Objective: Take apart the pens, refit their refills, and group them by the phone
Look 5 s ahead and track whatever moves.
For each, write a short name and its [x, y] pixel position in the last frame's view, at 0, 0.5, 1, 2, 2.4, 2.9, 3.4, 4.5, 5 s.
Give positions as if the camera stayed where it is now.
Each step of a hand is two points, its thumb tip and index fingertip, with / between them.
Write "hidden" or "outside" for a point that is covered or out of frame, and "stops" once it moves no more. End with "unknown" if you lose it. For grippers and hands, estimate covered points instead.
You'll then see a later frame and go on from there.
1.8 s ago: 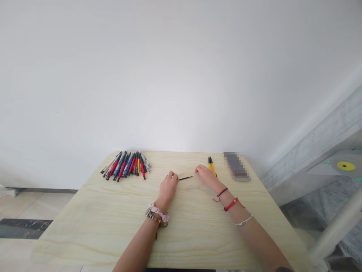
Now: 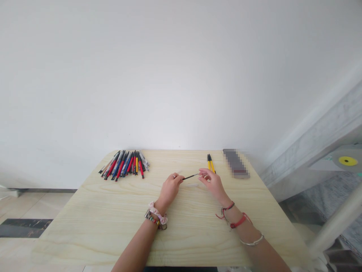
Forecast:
black pen refill: [189, 177] [181, 173] [182, 174] [188, 176] [197, 167] [195, 171] hidden [191, 175] [191, 175]
clear pen barrel: [193, 186] [196, 183] [206, 174] [196, 179] [204, 172] [203, 174] hidden [199, 176] [199, 176]
small pen spring: [197, 175] [188, 171] [189, 174] hidden hidden hidden hidden hidden hidden
left hand: [181, 179]/[185, 177] [173, 175]/[176, 174] [174, 176]/[177, 175] [181, 176]/[176, 163] [172, 177]/[173, 175] [169, 171]/[170, 169] [170, 172]/[171, 169] [176, 175]/[178, 173] [176, 175]/[178, 172]
right hand: [199, 176]/[198, 170] [199, 180]/[197, 181] [205, 174]/[203, 173] [195, 180]/[194, 178] [203, 172]/[202, 171] [205, 174]/[203, 172] unknown

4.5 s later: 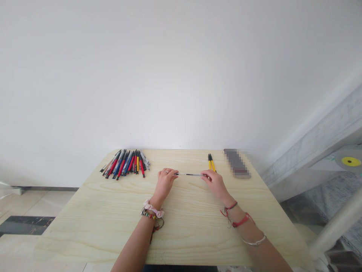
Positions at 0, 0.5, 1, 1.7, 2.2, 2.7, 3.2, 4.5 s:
clear pen barrel: [199, 175] [199, 175] [198, 177] [198, 176] [198, 177] [199, 178] [197, 173] [212, 178]
clear pen top with clicker: [178, 174] [178, 174] [179, 176] [177, 175] [179, 176] [179, 179] [183, 172] [224, 168]
left hand: [176, 175]/[179, 172] [176, 174]/[179, 172] [177, 176]/[180, 174] [178, 176]/[180, 174] [178, 176]/[180, 175] [180, 180]/[184, 178] [173, 171]/[182, 169] [175, 170]/[178, 172]
right hand: [202, 176]/[200, 175] [202, 175]/[200, 175] [201, 177]/[200, 179] [200, 178]/[200, 172] [203, 174]/[203, 180] [203, 175]/[203, 183] [206, 171]/[206, 177] [229, 163]/[223, 175]

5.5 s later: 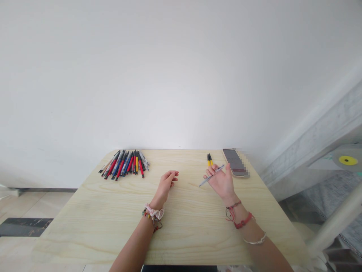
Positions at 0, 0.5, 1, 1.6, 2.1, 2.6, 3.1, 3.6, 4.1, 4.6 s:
clear pen barrel: [211, 177] [213, 177] [205, 171] [207, 164] stops
clear pen top with clicker: [221, 168] [224, 168] [210, 179] hidden hidden hidden hidden [211, 175] hidden hidden
clear pen barrel: [144, 160] [144, 160] [144, 160] [144, 160] [144, 160] [144, 156] [157, 155] [198, 175] stops
left hand: [176, 171]/[178, 173] [176, 171]/[178, 173] [175, 171]/[177, 173] [173, 170]/[177, 172] [153, 162]/[151, 163] [151, 162]/[149, 163] [155, 156]/[153, 156] [196, 182]/[195, 171] [184, 177]/[185, 176] [184, 180]/[186, 179]
right hand: [226, 162]/[217, 168] [229, 162]/[220, 171] [204, 174]/[200, 172] [202, 174]/[203, 167] [204, 172]/[205, 168] [204, 171]/[204, 167] [199, 174]/[195, 167] [194, 177]/[193, 177] [204, 168]/[204, 177] [203, 169]/[207, 178]

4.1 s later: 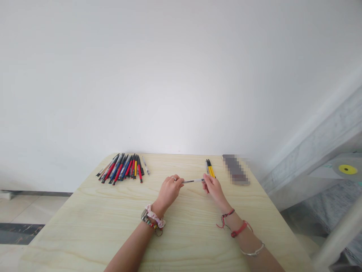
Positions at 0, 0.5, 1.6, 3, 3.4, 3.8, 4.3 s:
clear pen barrel: [195, 181] [194, 181] [194, 185] [195, 187] [193, 183] [194, 184] [204, 177]
clear pen top with clicker: [182, 182] [182, 185] [185, 186] [186, 192] [183, 186] [183, 187] [178, 182]
left hand: [182, 183]/[184, 182] [183, 185]/[185, 185] [188, 187]/[187, 186] [189, 190]/[191, 197] [185, 186]/[187, 191] [185, 187]/[186, 189] [179, 183]/[183, 180]
right hand: [203, 173]/[204, 183] [202, 175]/[206, 184] [199, 177]/[202, 188] [200, 179]/[203, 189] [197, 183]/[196, 178] [199, 180]/[197, 181] [201, 178]/[201, 177]

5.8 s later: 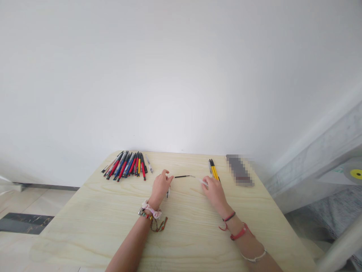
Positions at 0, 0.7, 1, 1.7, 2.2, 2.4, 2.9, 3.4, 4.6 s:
clear pen barrel: [203, 182] hidden hidden [193, 189] [195, 194] [193, 192] [196, 183] [199, 187] [198, 187]
black pen refill: [182, 177] [182, 179] [185, 180] [184, 185] [183, 185] [182, 181] [182, 176] [196, 181] [193, 184]
left hand: [172, 175]/[170, 173] [179, 183]/[177, 179] [182, 195]/[182, 194] [178, 183]/[178, 182] [174, 184]/[175, 185] [174, 182]/[174, 183] [174, 178]/[175, 179] [189, 187]/[189, 186] [190, 186]/[189, 184]
right hand: [204, 182]/[203, 183] [202, 184]/[201, 183] [200, 188]/[197, 189] [198, 187]/[198, 188] [199, 185]/[198, 188] [195, 193]/[195, 191] [196, 184]/[197, 185] [197, 178]/[196, 183] [197, 184]/[195, 182]

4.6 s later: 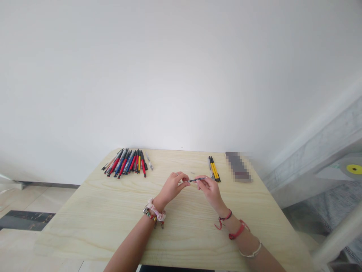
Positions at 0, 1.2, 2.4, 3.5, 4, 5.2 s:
clear pen barrel: [198, 184] [195, 181] [195, 181] [207, 169] [207, 170] [204, 170]
black pen refill: [193, 181] [183, 165] [192, 173] [185, 170] [185, 171] [198, 173]
small pen spring: [193, 173] [192, 172] [200, 170] [193, 168] [193, 169] hidden
left hand: [190, 182]/[189, 181] [175, 171]/[177, 172] [181, 176]/[183, 178] [174, 172]/[177, 174] [175, 172]/[177, 174] [184, 176]/[186, 174]
right hand: [197, 180]/[195, 179] [194, 172]/[192, 173] [201, 170]/[201, 168] [206, 169]/[206, 167] [205, 171]/[206, 167] [203, 168]/[204, 167]

